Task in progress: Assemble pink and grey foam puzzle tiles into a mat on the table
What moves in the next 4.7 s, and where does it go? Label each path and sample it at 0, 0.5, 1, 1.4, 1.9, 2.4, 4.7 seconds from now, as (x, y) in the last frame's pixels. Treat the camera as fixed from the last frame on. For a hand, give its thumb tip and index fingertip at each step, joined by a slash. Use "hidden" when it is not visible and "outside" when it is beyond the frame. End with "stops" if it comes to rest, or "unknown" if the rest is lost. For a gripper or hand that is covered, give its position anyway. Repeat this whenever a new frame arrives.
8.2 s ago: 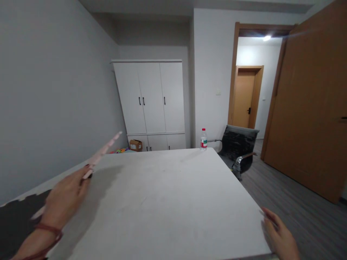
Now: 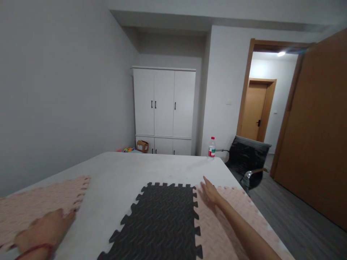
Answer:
pink foam puzzle tile: hidden (169, 139) (221, 172) (215, 173) (212, 172) stops
pink foam puzzle tile: hidden (113, 174) (113, 174) (113, 174) (113, 174) (113, 174) (111, 160)
right hand: (203, 183)/(205, 177) (235, 163)/(228, 165) (249, 173)/(242, 175) (234, 180)/(237, 177) (233, 179)/(236, 180) (217, 179)/(218, 174) (215, 183)/(223, 178)

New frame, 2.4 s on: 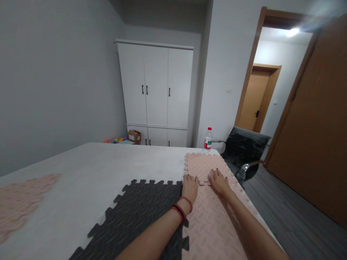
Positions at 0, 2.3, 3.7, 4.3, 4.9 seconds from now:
pink foam puzzle tile: (22, 199) (66, 159) (159, 168) stops
left hand: (197, 186)/(198, 177) (80, 169)/(73, 174) (136, 185)/(136, 180) (136, 184)/(137, 177) (137, 184)/(142, 176)
right hand: (212, 176)/(214, 171) (210, 181)/(219, 175) (179, 177)/(182, 172) (180, 178)/(181, 175) (174, 180)/(179, 172)

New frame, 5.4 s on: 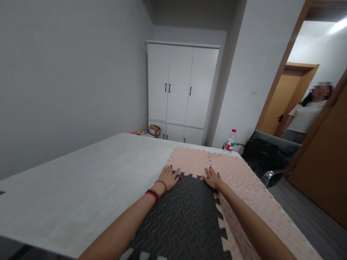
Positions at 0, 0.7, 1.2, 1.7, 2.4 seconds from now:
right hand: (202, 176)/(206, 168) (185, 172)/(189, 165) (204, 162)/(206, 159) (203, 157)/(207, 154) (197, 171)/(202, 164)

